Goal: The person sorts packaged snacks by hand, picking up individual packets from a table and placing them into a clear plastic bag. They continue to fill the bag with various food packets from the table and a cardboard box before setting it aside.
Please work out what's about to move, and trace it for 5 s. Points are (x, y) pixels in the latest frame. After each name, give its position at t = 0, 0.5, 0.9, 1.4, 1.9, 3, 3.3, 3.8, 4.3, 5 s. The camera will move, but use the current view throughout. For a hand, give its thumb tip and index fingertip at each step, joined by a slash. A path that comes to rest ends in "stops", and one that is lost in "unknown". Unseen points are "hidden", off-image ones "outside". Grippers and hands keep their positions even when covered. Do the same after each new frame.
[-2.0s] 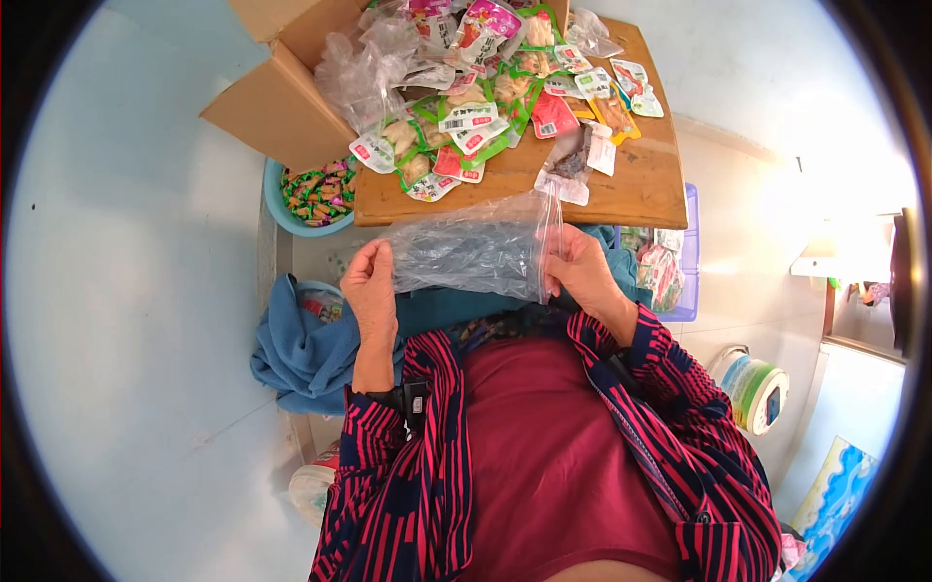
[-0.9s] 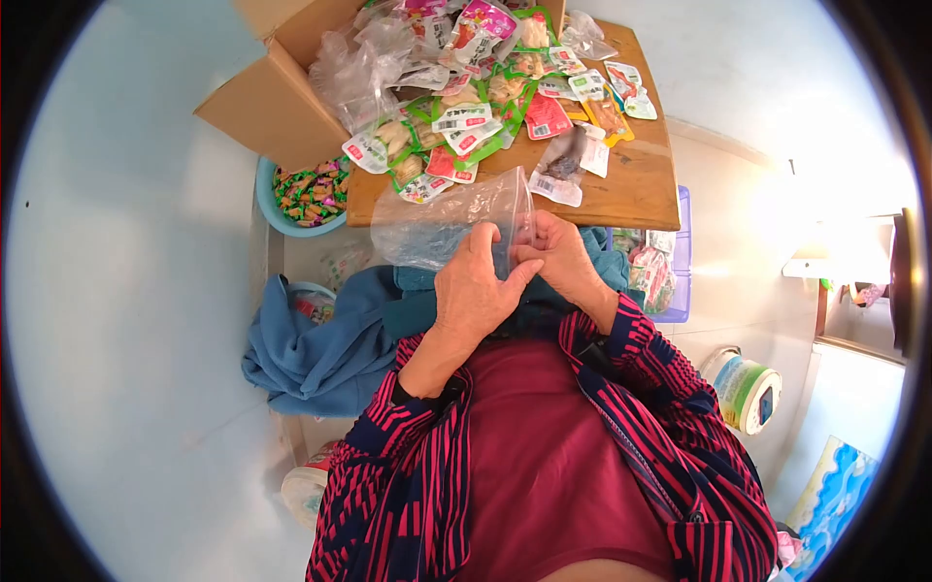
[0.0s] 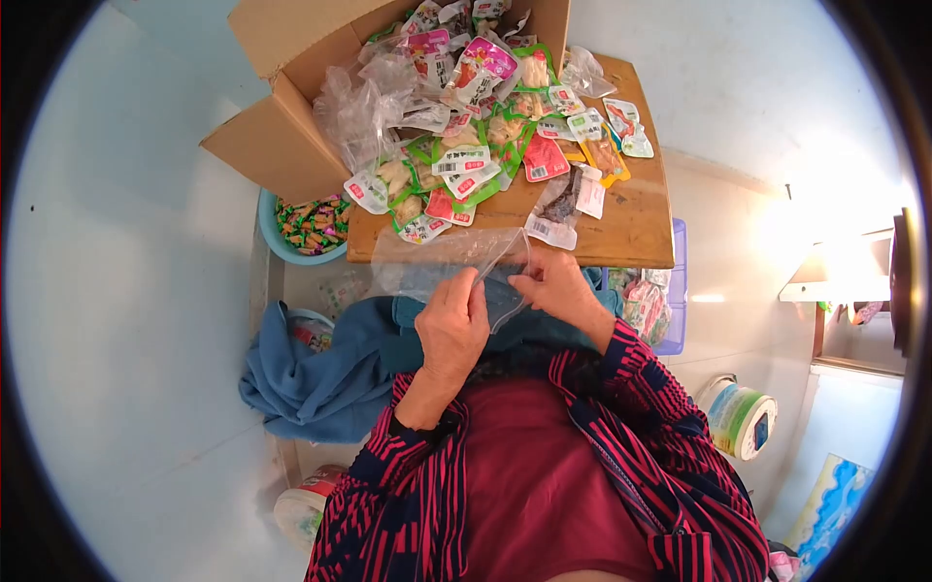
clear plastic zip bag: (451, 271) (444, 270) (442, 274) (448, 272) (458, 271) (473, 263) (471, 264) (468, 272) (476, 287) (509, 275)
green and white snack packet: (462, 150) (462, 150) (456, 146) (532, 171) (560, 198) (609, 241) (636, 230) (565, 293) (481, 293) (504, 263)
left hand: (476, 283)/(471, 275) (475, 286)/(471, 281) (479, 292)/(475, 286) (486, 287)/(482, 284) (491, 285)/(488, 278) (506, 272)/(503, 265) (505, 272)/(502, 266) (518, 283)/(516, 277) (534, 304)/(533, 297) (554, 346)/(561, 340)
right hand: (516, 277)/(519, 265) (509, 174)/(506, 183) (469, 155)/(470, 165) (566, 178)/(560, 172) (593, 202)/(592, 192) (628, 276)/(628, 252) (653, 241)/(655, 230) (591, 299)/(581, 282) (521, 313)/(503, 291) (535, 295)/(527, 263)

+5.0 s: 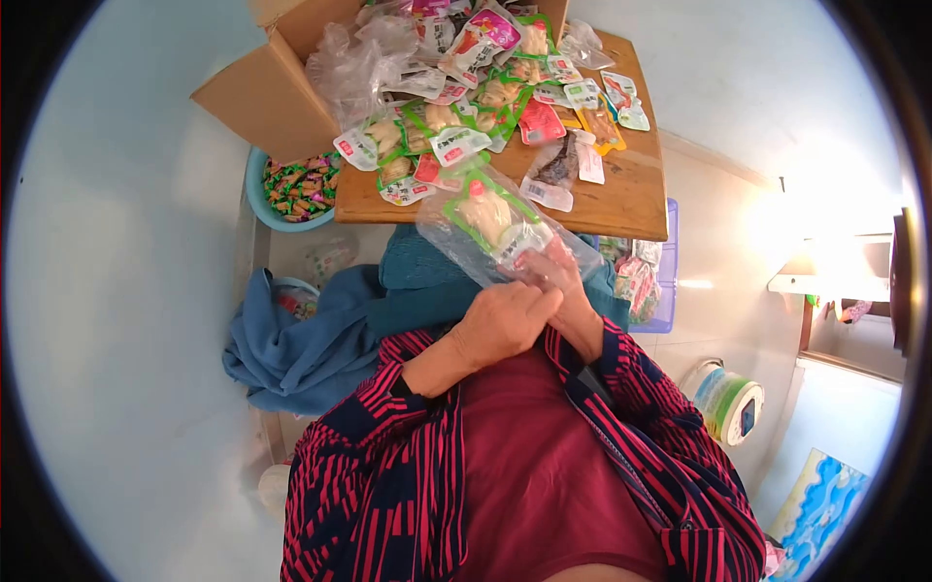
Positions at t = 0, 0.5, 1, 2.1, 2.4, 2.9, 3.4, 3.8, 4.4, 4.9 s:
green and white snack packet: (497, 223) (497, 212) (500, 213) (493, 216) (495, 215) (508, 212) (504, 202) (511, 198) (505, 202) (498, 204)
green and white snack packet: (451, 132) (451, 132) (451, 132) (465, 129) (558, 158) (604, 291) (534, 246) (493, 229) (470, 234) (474, 229)
left hand: (547, 308)/(555, 301) (548, 289)/(551, 281) (539, 275)/(539, 270) (532, 287)/(533, 275) (533, 277)/(532, 271) (547, 261)/(546, 257) (552, 262)/(552, 254) (560, 263)/(563, 255) (559, 267)/(560, 260) (548, 263)/(550, 255)
right hand: (528, 255)/(521, 223) (524, 236)/(519, 224) (568, 270)/(555, 254) (485, 128)/(486, 121) (602, 168)/(597, 147) (641, 303)/(647, 283) (571, 259)/(573, 238) (536, 241)/(527, 225) (507, 245)/(505, 245) (586, 270)/(579, 270)

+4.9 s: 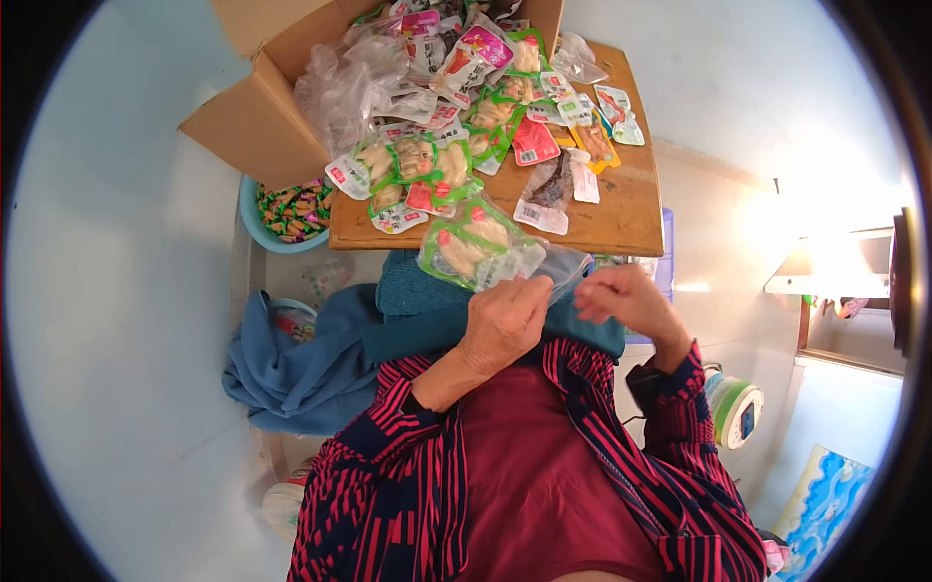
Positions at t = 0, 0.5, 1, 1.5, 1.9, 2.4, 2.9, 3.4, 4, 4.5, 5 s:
clear plastic zip bag: (499, 255) (488, 255) (482, 254) (499, 254) (514, 257) (513, 257) (517, 256) (515, 254) (514, 248) (515, 241) (509, 239)
green and white snack packet: (492, 233) (487, 229) (487, 231) (493, 234) (507, 236) (506, 236) (510, 235) (498, 228) (505, 219) (505, 212) (500, 211)
green and white snack packet: (469, 260) (459, 260) (459, 259) (469, 260) (485, 263) (485, 262) (490, 264) (480, 262) (485, 261) (485, 257) (476, 255)
green and white snack packet: (453, 160) (453, 160) (457, 154) (616, 156) (631, 230) (635, 270) (590, 316) (531, 258) (501, 233) (501, 226) (500, 222)
left hand: (543, 291)/(545, 283) (549, 313)/(550, 305) (551, 316)/(552, 306) (546, 300)/(548, 293) (551, 296)/(553, 291) (548, 292)/(552, 286) (559, 291)/(563, 284) (562, 291)/(564, 284) (568, 296)/(569, 291) (561, 289)/(562, 285) (554, 287)/(557, 280)
right hand: (582, 296)/(575, 295) (476, 176)/(484, 180) (455, 159)/(469, 161) (617, 190)/(617, 156) (632, 221)/(636, 207) (655, 275)/(650, 261) (608, 330)/(602, 304) (558, 286)/(543, 262) (525, 247)/(520, 229) (535, 246)/(532, 230) (613, 214)/(604, 214)

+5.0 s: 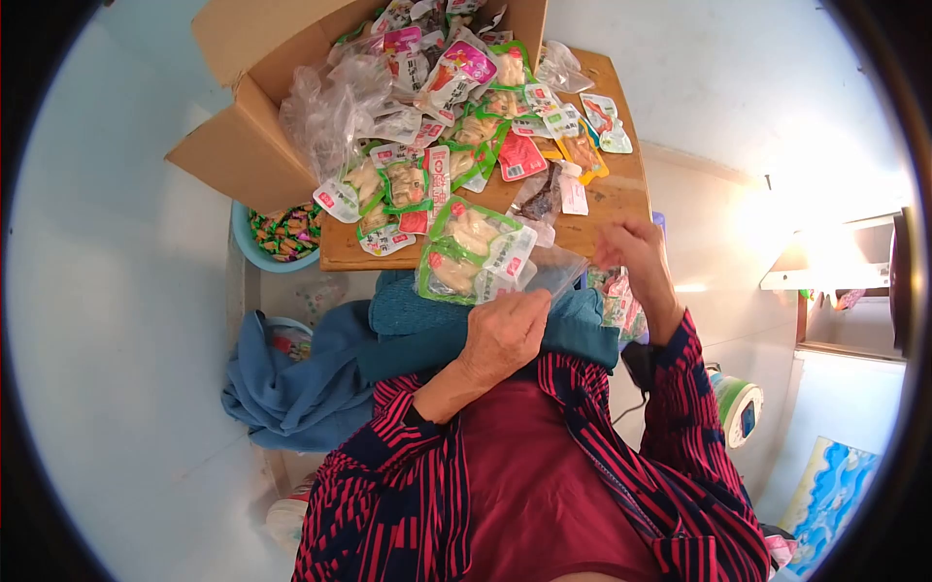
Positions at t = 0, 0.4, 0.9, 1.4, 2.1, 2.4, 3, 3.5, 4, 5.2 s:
clear plastic zip bag: (497, 259) (488, 260) (489, 262) (498, 264) (508, 268) (504, 269) (507, 269) (511, 270) (509, 273) (520, 284)
green and white snack packet: (486, 231) (481, 230) (482, 231) (497, 239) (508, 243) (507, 245) (509, 245) (510, 246) (509, 245) hidden
green and white snack packet: (486, 243) (481, 243) (482, 244) (494, 253) (503, 255) (503, 256) (504, 258) (504, 256) (503, 253) hidden
green and white snack packet: (462, 166) (462, 166) (462, 166) (528, 147) (591, 345) (576, 333) (601, 318) (558, 293) (492, 285) hidden
left hand: (542, 304)/(545, 297) (544, 319)/(553, 308) (548, 334)/(567, 316) (538, 323)/(551, 314) (561, 315)/(555, 307) (552, 307)/(548, 306) (553, 305)/(556, 293) (560, 319)/(571, 306) (560, 318)/(573, 307) (561, 252)/(571, 235)
right hand: (601, 227)/(592, 227) (498, 161)/(497, 164) (478, 162)/(496, 165) (547, 129)/(549, 131) (589, 304)/(592, 297) (589, 340)/(576, 318) (623, 326)/(615, 312) (583, 309)/(574, 296) (533, 298)/(523, 289) (564, 331)/(554, 328)

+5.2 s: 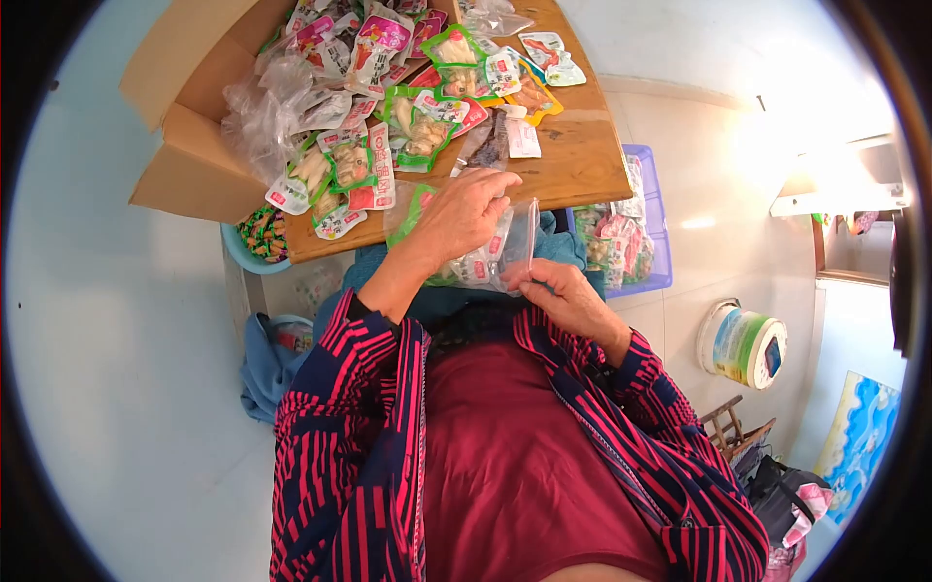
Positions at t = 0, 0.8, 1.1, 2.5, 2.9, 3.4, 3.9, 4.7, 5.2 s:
clear plastic zip bag: (466, 240) (454, 231) (396, 257) (355, 309) (338, 320) (359, 324) (355, 329) (349, 332) (355, 316)
left hand: (504, 199)/(513, 178) (414, 196)/(417, 188) (318, 254)/(323, 241) (289, 353)/(281, 338) (411, 353)/(395, 325) (380, 328)/(372, 283) (378, 314)/(374, 300) (384, 308)/(375, 301) (384, 320)/(366, 294)
right hand: (523, 283)/(513, 282) (528, 284)/(520, 272) (507, 255)/(514, 246) (416, 292)/(409, 285) (408, 308)/(399, 300) (417, 301)/(407, 293) (412, 303)/(404, 297) (402, 314)/(400, 300) (407, 297)/(407, 295)

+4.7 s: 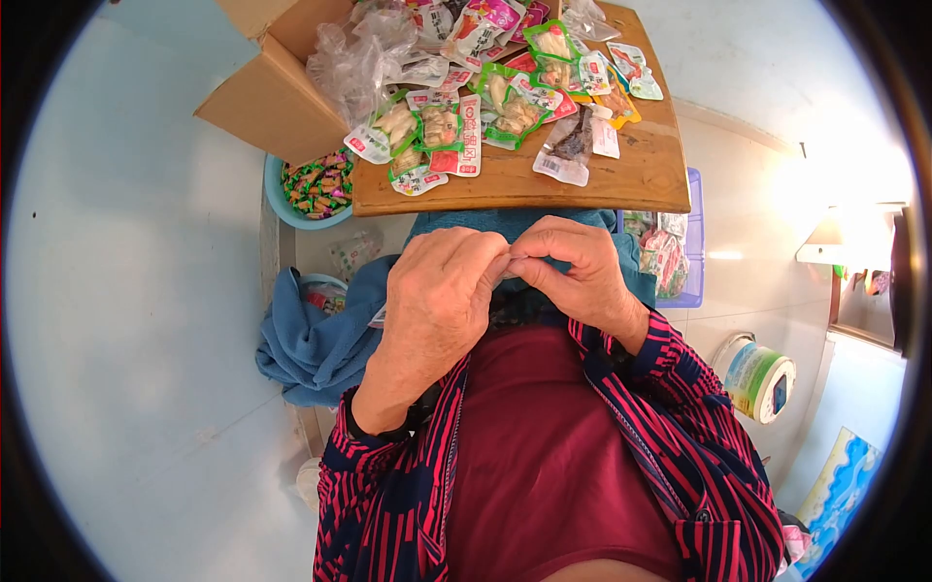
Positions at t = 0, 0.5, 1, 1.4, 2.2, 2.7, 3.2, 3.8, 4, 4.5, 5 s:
clear plastic zip bag: (454, 279) (462, 265) (461, 265) (461, 263) (463, 264) (455, 260) (466, 266) (437, 269) (430, 273) (440, 269) (441, 272)
left hand: (504, 259)/(498, 249) (491, 274)/(483, 242) (483, 271)/(478, 261) (454, 281)/(446, 266) (395, 287)/(388, 279) (480, 291)/(473, 278) (430, 300)/(422, 293) (353, 302)/(346, 293) (355, 306)/(346, 293) (451, 307)/(439, 296) (439, 305)/(429, 300)
right hand: (510, 271)/(511, 256) (519, 254)/(519, 252) (520, 254)/(521, 250) (521, 256)/(524, 252) (535, 249)/(536, 244) (496, 281)/(498, 274) (532, 264)/(536, 259) (516, 261)/(522, 257) (500, 274)/(507, 267) (494, 286)/(498, 276) (486, 310)/(465, 255)

